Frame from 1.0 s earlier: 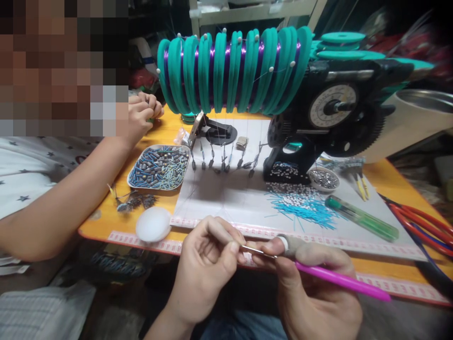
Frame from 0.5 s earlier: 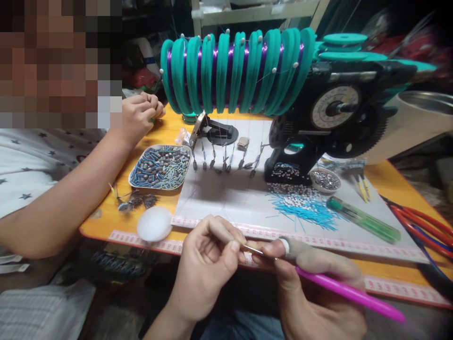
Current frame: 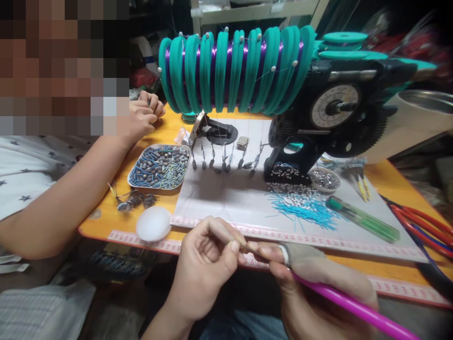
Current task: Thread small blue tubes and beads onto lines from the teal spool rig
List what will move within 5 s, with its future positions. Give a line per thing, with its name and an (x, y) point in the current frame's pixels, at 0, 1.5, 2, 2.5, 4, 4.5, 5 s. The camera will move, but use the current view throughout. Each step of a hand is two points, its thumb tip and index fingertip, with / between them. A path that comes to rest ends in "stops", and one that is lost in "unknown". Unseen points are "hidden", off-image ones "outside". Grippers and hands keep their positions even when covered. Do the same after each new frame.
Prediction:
pink-handled needle tool: (347, 304) (336, 284) (427, 316) (46, 285) hidden hidden hidden
left hand: (242, 241)/(236, 253) (245, 245)/(232, 256) (254, 255)/(243, 265) (140, 78)/(150, 78) (269, 266)/(277, 256) (279, 281)/(288, 304) (268, 263)/(265, 259)
right hand: (265, 258)/(286, 280) (273, 255)/(300, 265) (327, 264)/(374, 279) (88, 252)/(84, 253) (180, 261)/(183, 243) (282, 288)/(274, 270) (287, 267)/(280, 259)

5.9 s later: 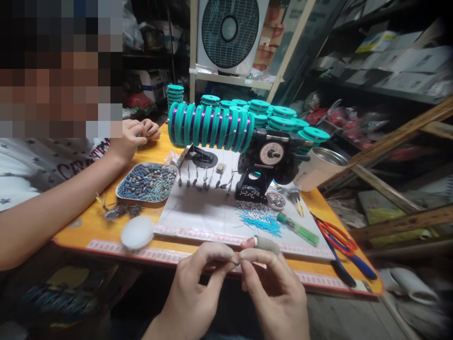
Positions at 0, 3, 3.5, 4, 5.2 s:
pink-handled needle tool: hidden hidden (99, 239) (121, 227) (114, 241)
left hand: (227, 263)/(234, 263) (85, 230)/(83, 217) (81, 251)/(92, 242) (109, 231)/(121, 228) (97, 244)/(107, 239)

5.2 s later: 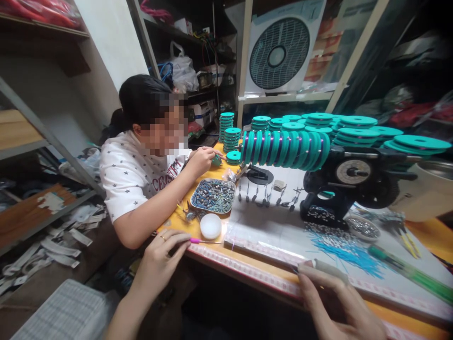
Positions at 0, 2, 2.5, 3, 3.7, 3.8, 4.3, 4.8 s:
pink-handled needle tool: (195, 241) (210, 252) stops
bunch of dark weights with yellow tips: (193, 214) (197, 210) (184, 203) (218, 192) stops
thin line with gray sinker and beads: hidden hidden hidden hidden (299, 211) (299, 213) (300, 225) (293, 221)
left hand: (184, 241)/(191, 239) (197, 212)/(197, 207) (187, 204)/(190, 197) (213, 199)/(224, 181) (295, 281)/(325, 262) (304, 282)/(331, 279) (310, 301)/(326, 298) (301, 297)/(313, 298)

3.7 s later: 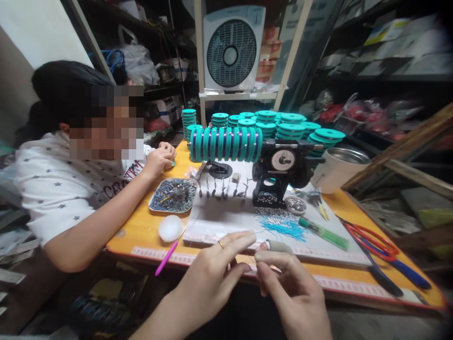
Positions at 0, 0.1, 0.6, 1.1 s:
thin line with gray sinker and beads: (243, 200) (243, 202) (244, 212) (240, 210)
left hand: (240, 263)/(259, 241) (248, 262)/(265, 254) (251, 277)/(259, 271) (244, 276)/(252, 274)
right hand: (259, 262)/(256, 263) (266, 266)/(262, 267) (267, 275)/(262, 281) (251, 274)/(249, 282)

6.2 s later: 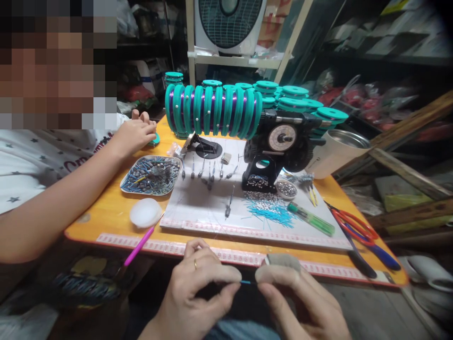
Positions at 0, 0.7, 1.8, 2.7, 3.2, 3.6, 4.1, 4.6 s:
thin line with gray sinker and beads: (228, 210) (200, 206) (199, 204) (196, 201) (197, 203) (196, 202) (197, 203) (226, 216)
left hand: (230, 273)/(240, 281) (200, 224)/(207, 227) (202, 224)/(208, 229) (199, 224)/(204, 228) (200, 224)/(205, 229) (200, 224)/(205, 229) (199, 224)/(206, 228) (209, 242)/(222, 250)
right hand: (264, 273)/(261, 278) (254, 237)/(253, 230) (252, 258)/(252, 231) (251, 262)/(253, 232) (254, 260)/(252, 232) (251, 261)/(252, 231) (251, 262)/(255, 229) (252, 278)/(243, 255)

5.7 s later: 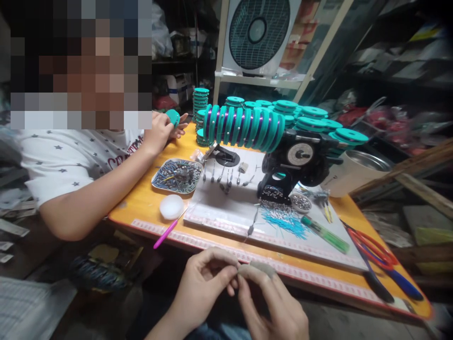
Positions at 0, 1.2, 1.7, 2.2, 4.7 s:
thin line with gray sinker and beads: (251, 230) (232, 222) (233, 226) (240, 226) (240, 216)
left hand: (242, 267)/(238, 266) (219, 270)/(227, 268) (238, 268)/(236, 260) (238, 271)/(235, 274) (231, 224)/(229, 217)
right hand: (245, 281)/(237, 275) (239, 270)/(224, 250) (242, 276)/(231, 263) (245, 277)/(234, 263) unknown

